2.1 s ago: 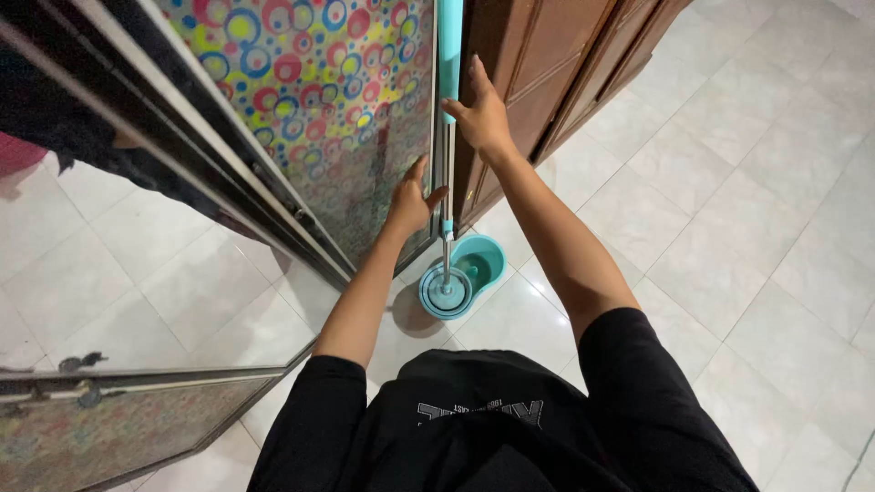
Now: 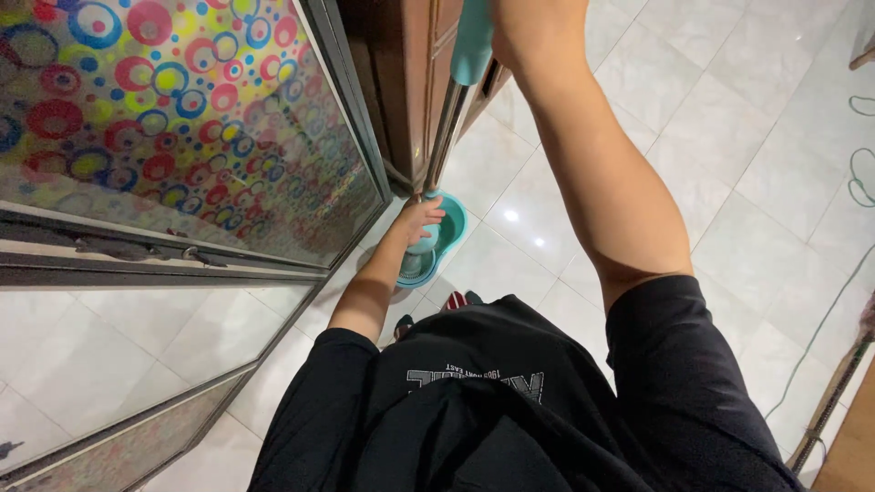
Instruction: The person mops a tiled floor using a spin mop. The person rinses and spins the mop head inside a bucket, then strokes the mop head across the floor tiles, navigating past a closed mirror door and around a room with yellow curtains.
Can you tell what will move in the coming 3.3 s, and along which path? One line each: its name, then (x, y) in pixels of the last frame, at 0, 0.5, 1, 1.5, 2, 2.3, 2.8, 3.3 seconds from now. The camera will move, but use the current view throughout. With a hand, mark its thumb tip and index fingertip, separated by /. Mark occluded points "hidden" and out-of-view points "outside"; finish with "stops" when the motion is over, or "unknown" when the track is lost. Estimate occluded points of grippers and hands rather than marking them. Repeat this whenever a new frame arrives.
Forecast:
teal spin mop with metal handle: (443, 144) (460, 138) (462, 159) (438, 174) (440, 178) (453, 191) (455, 219) (457, 213)
left hand: (441, 196)/(437, 196) (441, 218)/(425, 190) (458, 186)/(450, 146) (449, 180)/(443, 153) (462, 174)/(445, 130) (475, 187)/(465, 152) (470, 218)/(464, 186) (463, 223)/(456, 193)

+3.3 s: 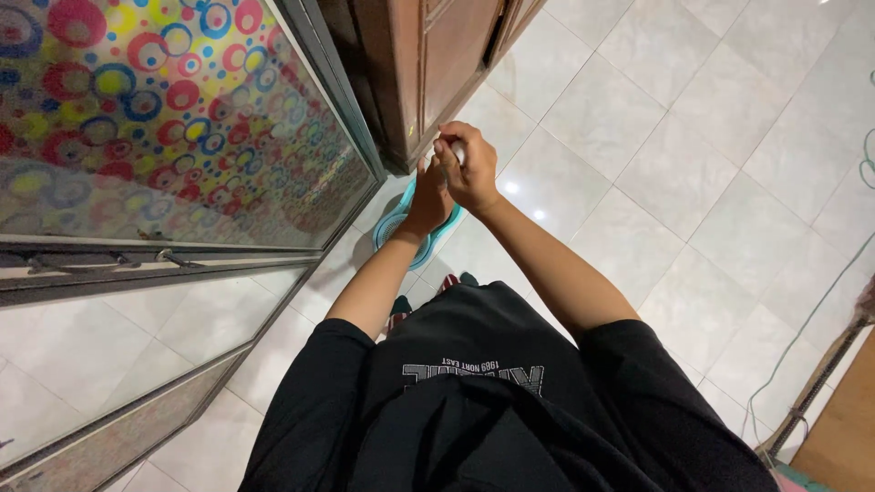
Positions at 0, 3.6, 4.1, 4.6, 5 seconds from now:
teal spin mop with metal handle: (448, 164) (449, 97) (451, 108) (457, 129) (478, 168)
left hand: (456, 177)/(449, 145) (461, 110)/(451, 100) (461, 122)/(456, 99) (485, 128)/(459, 87) (482, 165)/(475, 147)

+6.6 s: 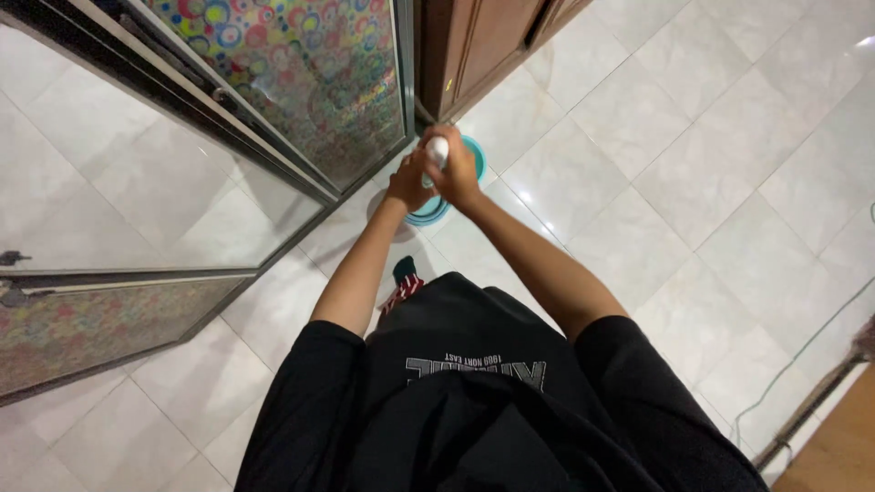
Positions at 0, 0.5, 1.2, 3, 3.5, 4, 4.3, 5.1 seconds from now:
teal spin mop with metal handle: (431, 171) (464, 131) (435, 166) (495, 127) (475, 134) (428, 144) (387, 162) (278, 278)
left hand: (440, 189)/(429, 152) (492, 124)/(474, 85) (418, 190)/(409, 154) (468, 142)/(475, 154) (451, 141)/(457, 143) (407, 172)/(396, 162) (403, 186)/(388, 159) (320, 272)/(301, 254)
right hand: (422, 157)/(435, 137) outside (431, 164)/(448, 145) unknown

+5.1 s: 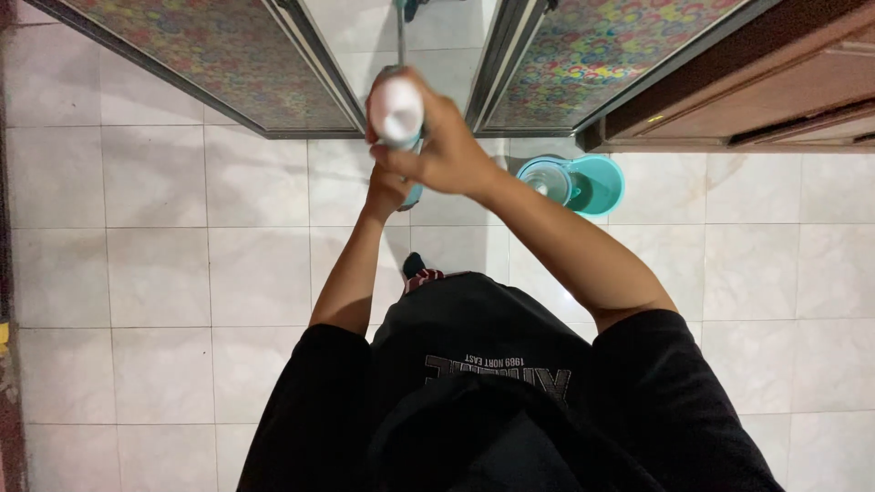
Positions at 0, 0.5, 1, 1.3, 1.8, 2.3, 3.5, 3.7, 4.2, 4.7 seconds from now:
teal spin mop with metal handle: (401, 153) (371, 161) (400, 162) (362, 172) (327, 169) (467, 163) (425, 158) (429, 163) (474, 173) (368, 198)
left hand: (420, 171)/(414, 144) (386, 172)/(380, 167) (422, 169)/(420, 155) (396, 170)/(389, 151) (357, 173)/(335, 161) (479, 170)/(474, 160) (443, 163)/(439, 155) (454, 170)/(451, 160) (487, 181)/(482, 168) (390, 202)/(382, 188)
right hand: (377, 151)/(373, 97) (351, 169)/(344, 128) (371, 150)/(378, 113) (323, 174)/(318, 118) (363, 163)/(352, 133) (550, 186)/(568, 166) (420, 136)/(438, 108) (436, 163)/(439, 139) (492, 192)/(500, 163) (408, 253)/(393, 234)

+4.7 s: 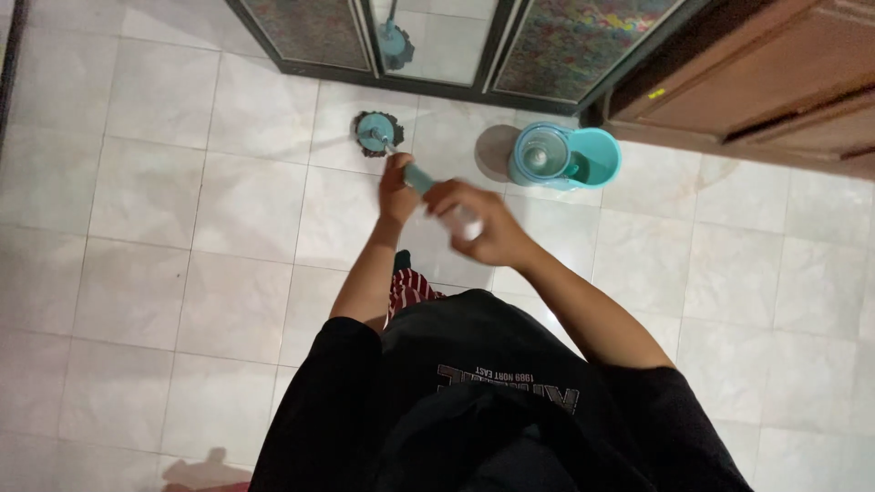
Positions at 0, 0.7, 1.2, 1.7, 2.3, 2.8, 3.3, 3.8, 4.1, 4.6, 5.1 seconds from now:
teal spin mop with metal handle: (406, 169) (434, 195) (346, 189) (403, 179) (349, 96) (272, 95) (338, 95) (360, 144) (364, 182) (322, 153) (266, 206)
left hand: (421, 174)/(415, 159) (453, 203)/(453, 196) (375, 207)/(367, 189) (433, 184)/(431, 175) (370, 101)/(370, 85) (298, 103)/(302, 97) (377, 103)/(373, 84) (390, 144)/(383, 133) (389, 181)/(379, 172) (346, 146)/(338, 142) (292, 199)/(289, 194)
right hand: (453, 233)/(441, 212) (481, 279)/(483, 270) (398, 271)/(388, 258) (437, 215)/(451, 197) (281, 17)/(297, 0) (176, 31)/outside outside (325, 146)/(330, 125) (343, 218)/(344, 204) (325, 179)/(311, 164) (312, 235)/(294, 227)

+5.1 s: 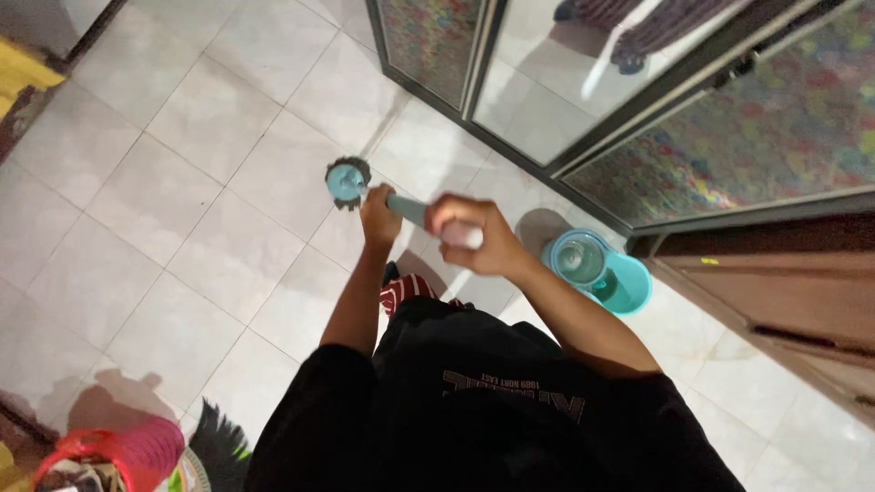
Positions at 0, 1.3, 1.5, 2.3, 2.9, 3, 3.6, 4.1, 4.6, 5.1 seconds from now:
teal spin mop with metal handle: (387, 200) (487, 129) (496, 152) (364, 418) (452, 351) (486, 324) (505, 253) (445, 219) (455, 222) (510, 259)
left hand: (392, 198)/(393, 193) (504, 147)/(500, 128) (509, 158)/(506, 150) (373, 376)/(367, 374) (460, 316)/(451, 306) (491, 293)/(482, 281) (501, 233)/(488, 227) (448, 209)/(439, 201) (458, 216)/(454, 195) (512, 242)/(509, 237)
right hand: (442, 252)/(435, 239) (556, 123)/(562, 107) (586, 168)/(595, 146) (423, 429)/(416, 428) (544, 412)/(542, 410) (579, 391)/(581, 387) (507, 245)/(511, 230) (397, 176)/(410, 172) (459, 211)/(466, 198) (586, 296)/(598, 283)

